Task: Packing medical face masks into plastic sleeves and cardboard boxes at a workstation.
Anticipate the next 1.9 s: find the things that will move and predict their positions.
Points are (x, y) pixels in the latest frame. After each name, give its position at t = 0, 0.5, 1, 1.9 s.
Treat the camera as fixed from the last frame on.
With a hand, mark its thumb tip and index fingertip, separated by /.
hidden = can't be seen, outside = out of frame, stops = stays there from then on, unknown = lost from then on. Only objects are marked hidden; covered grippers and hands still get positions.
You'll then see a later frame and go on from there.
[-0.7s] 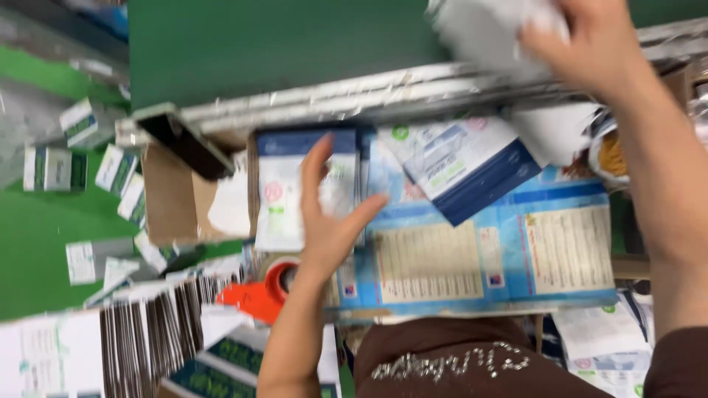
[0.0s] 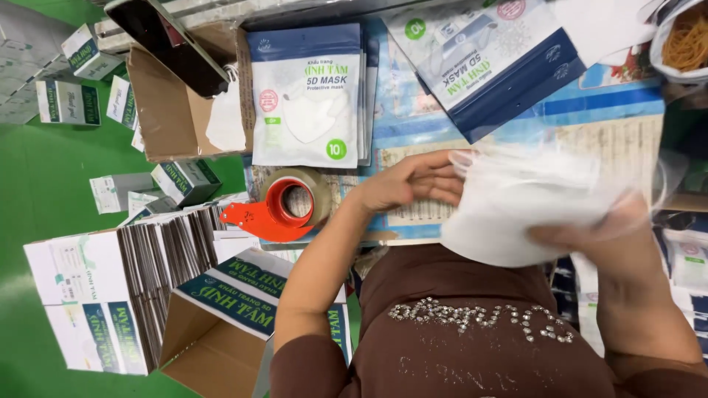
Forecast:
stack of white face masks: (531, 208) (499, 202) (508, 232) (590, 127)
left hand: (418, 198)/(478, 152) (482, 198)/(495, 169) (498, 194)/(526, 181) (494, 89)/(493, 84)
right hand: (553, 219)/(558, 177) (509, 200)/(520, 161) (510, 206)/(513, 167) (542, 138)/(547, 114)

